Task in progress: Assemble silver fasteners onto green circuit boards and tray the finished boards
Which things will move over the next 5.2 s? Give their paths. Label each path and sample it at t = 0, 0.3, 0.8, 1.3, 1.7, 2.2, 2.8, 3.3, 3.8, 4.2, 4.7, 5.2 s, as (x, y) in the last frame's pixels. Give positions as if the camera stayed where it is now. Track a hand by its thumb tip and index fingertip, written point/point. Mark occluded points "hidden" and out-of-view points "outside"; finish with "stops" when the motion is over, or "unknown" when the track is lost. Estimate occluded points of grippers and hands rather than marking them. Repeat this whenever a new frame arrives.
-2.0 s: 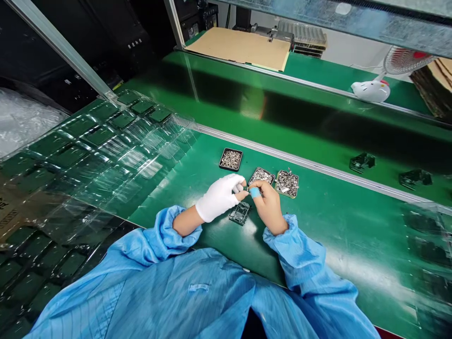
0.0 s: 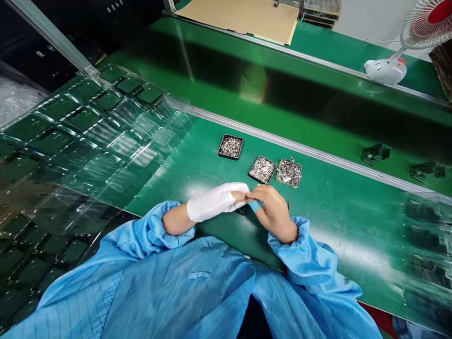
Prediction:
small silver fastener: (246, 197) (243, 225) (260, 204) (251, 199) hidden hidden hidden hidden hidden hidden hidden hidden
left hand: (247, 198)/(240, 203) (242, 224)/(232, 228) (239, 212)/(240, 189) (245, 215)/(251, 198) (245, 213)/(252, 200) (247, 204)/(252, 199) (245, 207)/(246, 186) (241, 185)/(243, 180) (246, 177)/(252, 179) (264, 176)/(258, 182) (250, 207)/(244, 211) (246, 210)/(253, 195)
right hand: (253, 201)/(244, 197) (252, 235)/(239, 231) (263, 207)/(261, 209) (254, 207)/(251, 208) (255, 206)/(252, 207) (253, 206)/(251, 206) (270, 174)/(262, 172) (271, 174)/(265, 172) (270, 173)/(264, 171) (267, 180)/(259, 177) (255, 209)/(254, 211) (256, 203)/(253, 205)

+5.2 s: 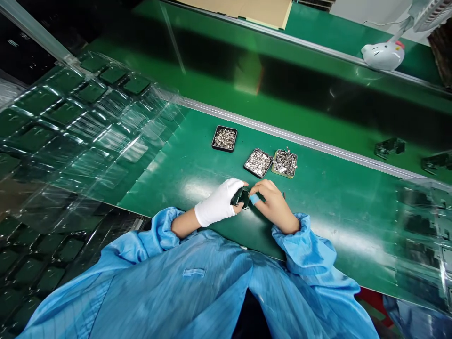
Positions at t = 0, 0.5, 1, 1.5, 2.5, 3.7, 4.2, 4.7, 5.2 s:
green circuit board assembly: (240, 198) (241, 197) (240, 203) (247, 195) (242, 194) (246, 198) (250, 198) (247, 197) (249, 194)
black hex key: (275, 199) (275, 199) (275, 199) (268, 198) (264, 196) (281, 193) stops
left hand: (242, 202)/(249, 187) (243, 205)/(247, 185) (238, 191)/(238, 193) (242, 207)/(246, 186) (237, 204)/(243, 185) (243, 208)/(251, 187) (250, 192)/(245, 196) (246, 192)/(252, 188) (246, 189)/(249, 180)
right hand: (252, 194)/(249, 197) (255, 195)/(248, 193) (252, 196)/(245, 197) (271, 200)/(263, 197) (263, 200)/(255, 199) (302, 170)/(297, 168) (257, 194)/(254, 196) (254, 191)/(251, 192) (255, 190)/(255, 183)

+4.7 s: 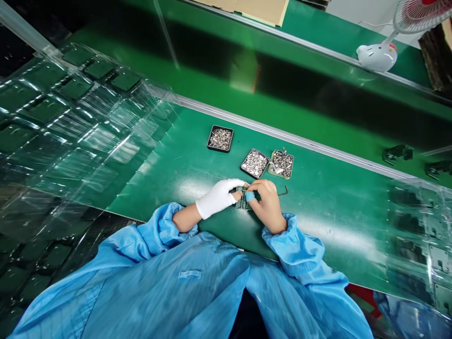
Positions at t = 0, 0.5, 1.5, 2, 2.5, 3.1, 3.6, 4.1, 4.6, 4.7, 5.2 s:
green circuit board assembly: (243, 198) (245, 194) hidden hidden (368, 141) stops
green circuit board assembly: hidden hidden (105, 68) (118, 72) (158, 137) (238, 195) (238, 199) stops
left hand: (242, 193)/(249, 189) (242, 191)/(245, 181) (151, 143)/(157, 147) (135, 69)/(130, 76) (170, 150)/(160, 127) (220, 140)/(221, 143) (220, 142)/(220, 144) (222, 138)/(220, 142) (220, 133)/(217, 141) (225, 137)/(221, 145) (245, 186)/(238, 192)
right hand: (251, 192)/(247, 193) (251, 191)/(251, 185) unknown

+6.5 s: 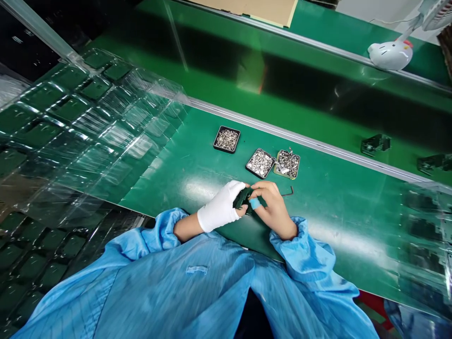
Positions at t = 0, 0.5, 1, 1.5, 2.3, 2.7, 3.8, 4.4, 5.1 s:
small silver fastener: hidden hidden hidden hidden (252, 176) (252, 186) (249, 186) hidden hidden
left hand: (244, 205)/(250, 188) (243, 207)/(250, 193) (245, 196)/(250, 190) (242, 196)/(242, 180) (252, 178)/(255, 178) (245, 183)/(243, 188) (238, 205)/(249, 190) (236, 207)/(247, 191) (239, 195)/(239, 195)
right hand: (255, 198)/(251, 200) (254, 196)/(251, 198) (253, 196)/(250, 197) (269, 168)/(260, 166) (258, 181)/(257, 181) (255, 186)/(253, 188) (259, 197)/(250, 196) (258, 201)/(248, 198) (252, 200)/(244, 197)

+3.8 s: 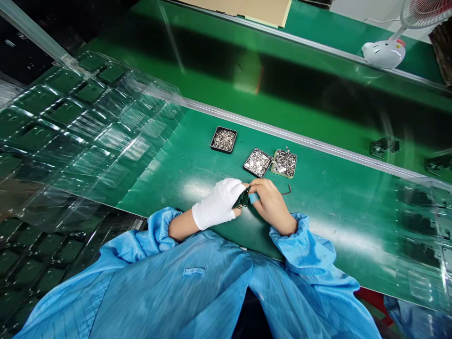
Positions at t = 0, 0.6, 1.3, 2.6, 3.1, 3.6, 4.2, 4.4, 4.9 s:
green circuit board assembly: (242, 199) (241, 200) (240, 201) (243, 193) (243, 193) (248, 192) (247, 200) stops
black hex key: (282, 193) (282, 193) (282, 193) (266, 194) (265, 196) (269, 195) (275, 194) stops
left hand: (237, 205)/(247, 189) (234, 207)/(245, 191) (237, 195)/(237, 195) (234, 201)/(242, 181) (236, 202)/(242, 184) (239, 203)/(244, 183) (238, 208)/(252, 193) (239, 208)/(247, 188) (245, 190)/(242, 193)
right hand: (257, 197)/(248, 195) (256, 201)/(246, 198) (250, 199)/(242, 197) (262, 194)/(259, 195) (262, 200)/(257, 199) (264, 192)/(262, 193) (299, 151)/(293, 151) (290, 150)/(289, 151) (254, 198)/(247, 201)

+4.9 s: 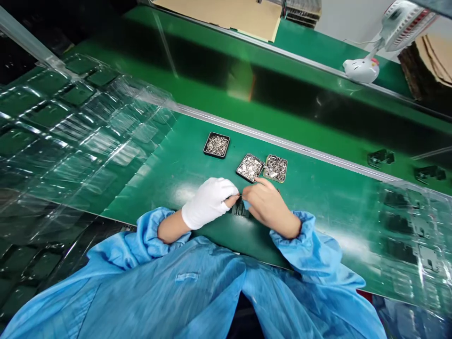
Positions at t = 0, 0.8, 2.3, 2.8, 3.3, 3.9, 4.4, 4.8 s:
green circuit board assembly: (239, 206) (238, 204) hidden hidden (339, 141) stops
green circuit board assembly: hidden hidden outside hidden hidden (237, 201) stops
left hand: (237, 195)/(234, 197) (238, 199)/(244, 195) (98, 138)/(103, 143) unknown

